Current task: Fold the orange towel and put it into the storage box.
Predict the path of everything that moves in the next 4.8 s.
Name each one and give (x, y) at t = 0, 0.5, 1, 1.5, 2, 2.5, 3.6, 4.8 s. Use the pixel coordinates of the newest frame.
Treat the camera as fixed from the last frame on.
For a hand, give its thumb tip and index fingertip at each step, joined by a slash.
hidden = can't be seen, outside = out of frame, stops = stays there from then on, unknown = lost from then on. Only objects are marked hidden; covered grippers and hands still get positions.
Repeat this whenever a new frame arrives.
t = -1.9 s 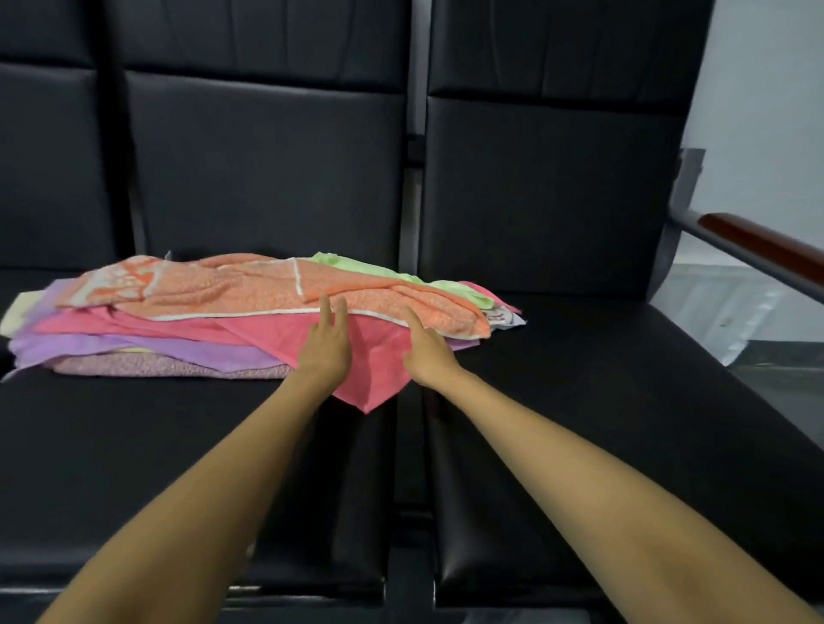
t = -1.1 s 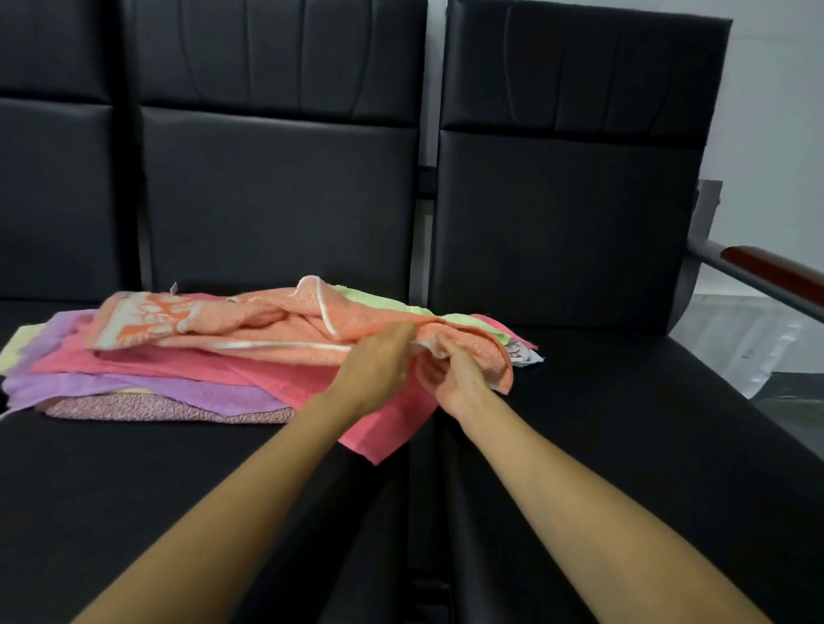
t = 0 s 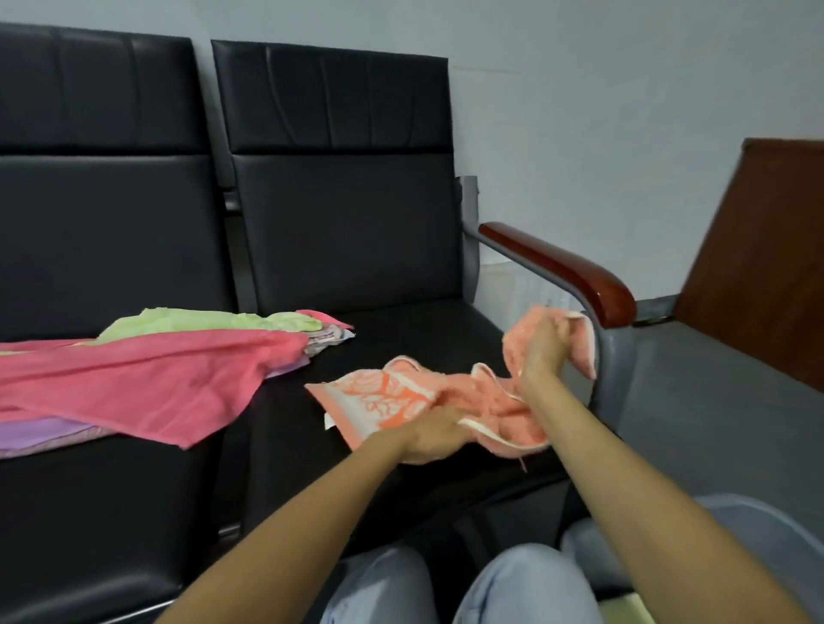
orange towel: (457, 396) (448, 435) (443, 442) (423, 435) (415, 444) (406, 449) (418, 449) (379, 377)
left hand: (482, 431)/(493, 431) (341, 406)/(344, 396) (377, 423)/(370, 415) (324, 371)/(337, 375) (300, 411)/(309, 406) (328, 386)/(318, 392) (335, 365)/(341, 361) (247, 295)/(251, 297)

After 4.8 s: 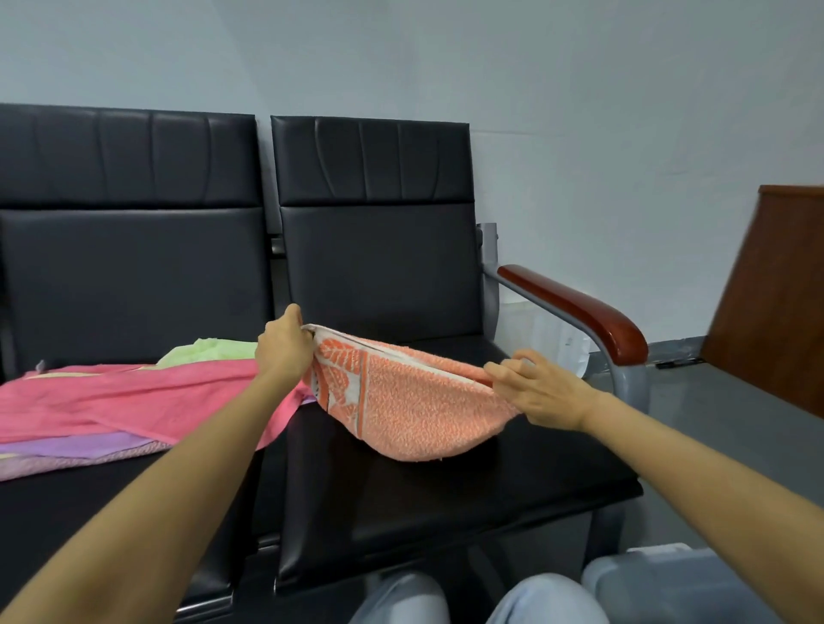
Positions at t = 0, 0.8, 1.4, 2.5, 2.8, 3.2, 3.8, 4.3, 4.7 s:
orange towel: (406, 401) (414, 398) (410, 308) (436, 260) (446, 364) (449, 445) (441, 440) (436, 439) (436, 423)
left hand: (294, 328)/(298, 329) (290, 330)/(301, 327) (272, 193)/(280, 194) (316, 208)/(318, 214) (333, 326)/(332, 334) (344, 429)/(338, 417) (367, 391)/(368, 391) (359, 387)/(355, 384) (354, 372)/(350, 369)
right hand: (533, 403)/(500, 388) (512, 398)/(521, 386) (578, 222)/(569, 209) (574, 192)/(567, 195) (573, 328)/(569, 321) (540, 421)/(526, 419) (537, 399)/(533, 389) (531, 403)/(528, 385) (544, 377)/(534, 365)

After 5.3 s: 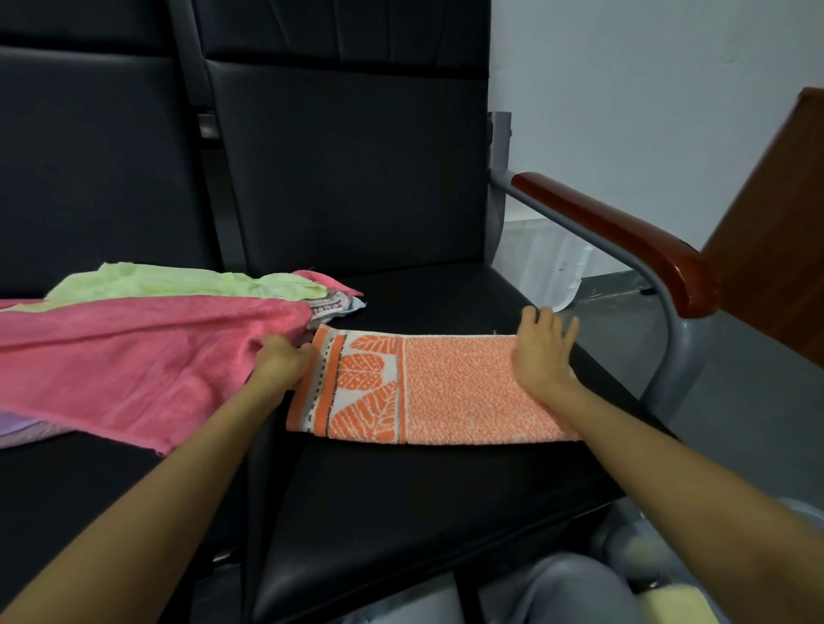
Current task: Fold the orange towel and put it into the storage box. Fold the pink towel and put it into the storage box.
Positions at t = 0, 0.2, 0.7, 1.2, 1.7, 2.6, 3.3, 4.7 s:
orange towel: (431, 389) (433, 395) (423, 442) (468, 431) (463, 436) (758, 589) outside outside
left hand: (311, 341)/(290, 348) (345, 363)/(326, 372) (397, 295)/(393, 298) (447, 352)/(436, 319) (440, 400)/(428, 365) (707, 519)/(693, 484) outside (684, 592)/(677, 591)
right hand: (532, 345)/(527, 313) (425, 349)/(420, 316) (415, 351)/(382, 357) (506, 392)/(495, 382) (496, 408)/(517, 363) (806, 591)/(792, 563) outside outside

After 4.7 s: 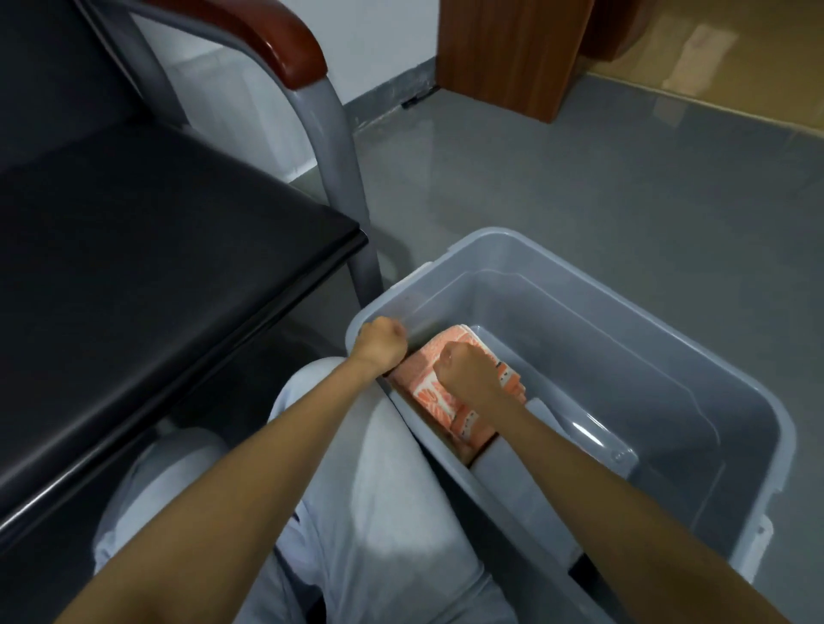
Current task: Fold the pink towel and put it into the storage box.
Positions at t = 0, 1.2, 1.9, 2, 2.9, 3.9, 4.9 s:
pink towel: hidden outside outside outside (75, 301) (23, 312) outside
left hand: (396, 332)/(402, 334) outside outside outside outside outside outside
right hand: (442, 357)/(447, 362) outside (38, 209)/(11, 207) (105, 186)/(119, 194) (87, 293)/(64, 276) outside outside

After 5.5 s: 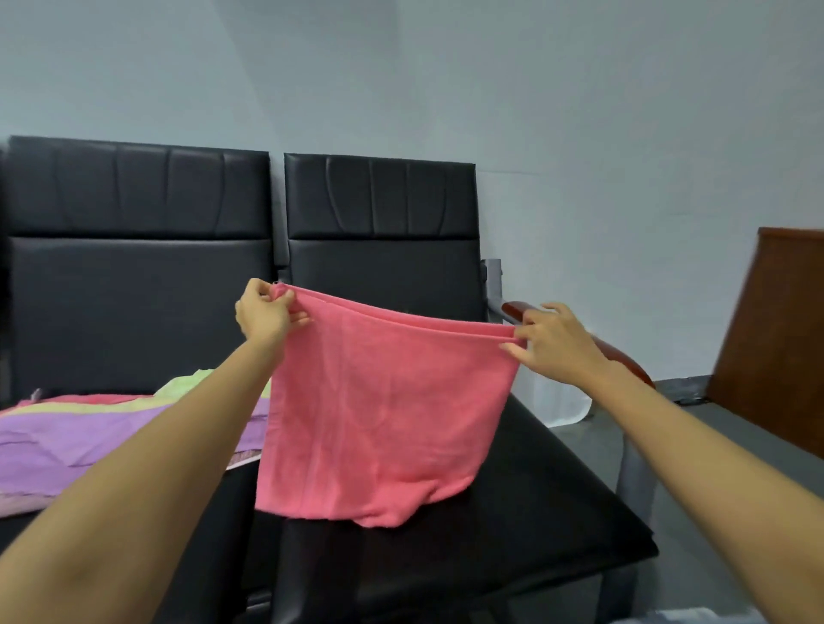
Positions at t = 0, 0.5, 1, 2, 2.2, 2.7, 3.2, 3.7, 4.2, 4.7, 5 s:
pink towel: (380, 405) (403, 334) (412, 382) (434, 505) (433, 479) (424, 483) (444, 486) (440, 493) (437, 505) (488, 506) (490, 504)
left hand: (285, 292)/(279, 296) (282, 222)/(274, 233) (308, 251)/(301, 258) (343, 442)/(332, 446) (348, 414)/(339, 419) (357, 450)/(334, 446) (354, 470)/(329, 467) (348, 466)/(332, 467) (387, 416)/(379, 383) (463, 434)/(454, 410) (471, 479)/(466, 459)
right hand: (504, 332)/(514, 342) (555, 235)/(560, 242) (550, 271)/(538, 263) (535, 455)/(541, 465) (542, 427)/(539, 428) (501, 443)/(496, 413) (405, 453)/(416, 435) (402, 458)/(406, 443) (439, 443)/(426, 453) (514, 483)/(519, 486) (530, 485)/(539, 476)

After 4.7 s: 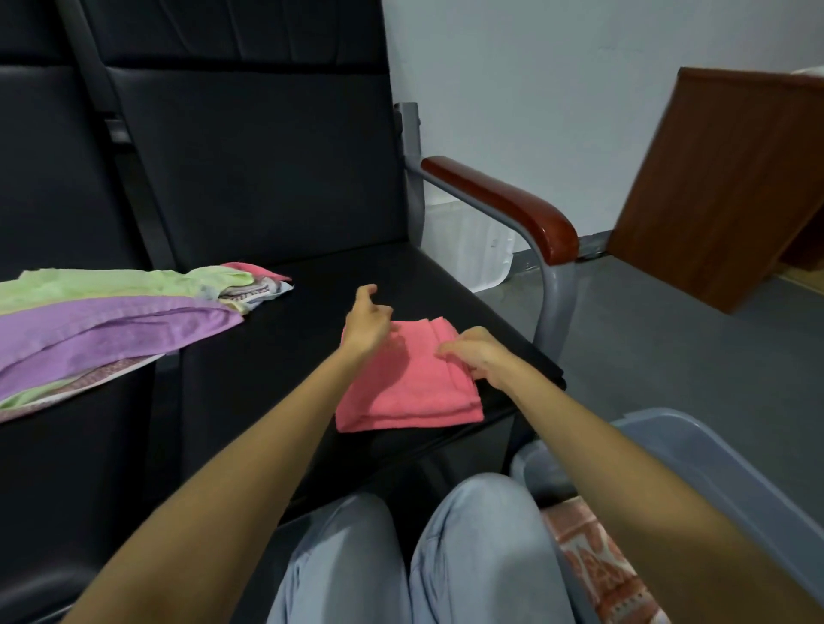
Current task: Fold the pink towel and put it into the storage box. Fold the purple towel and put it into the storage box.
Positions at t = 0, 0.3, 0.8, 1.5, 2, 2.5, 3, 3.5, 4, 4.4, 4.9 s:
pink towel: (409, 380) (412, 377) (454, 390) outside outside outside outside hidden hidden hidden hidden
purple towel: (84, 337) (84, 337) (84, 337) (84, 337) (84, 337) (84, 337) (84, 337) (84, 337) outside outside (179, 369)
left hand: (382, 310)/(370, 286) (394, 354)/(389, 335) (412, 352)/(407, 317) outside outside outside (466, 365)/(484, 372) (133, 363)/(141, 350) (13, 332)/(30, 319) (116, 354)/(94, 327) (238, 285)/(254, 297)
right hand: (438, 351)/(443, 353) (454, 350)/(463, 341) (480, 376)/(470, 368) outside outside outside (531, 396)/(533, 370) (220, 345)/(212, 332) (118, 330)/(98, 295) (176, 281)/(166, 301) (433, 212)/(429, 248)

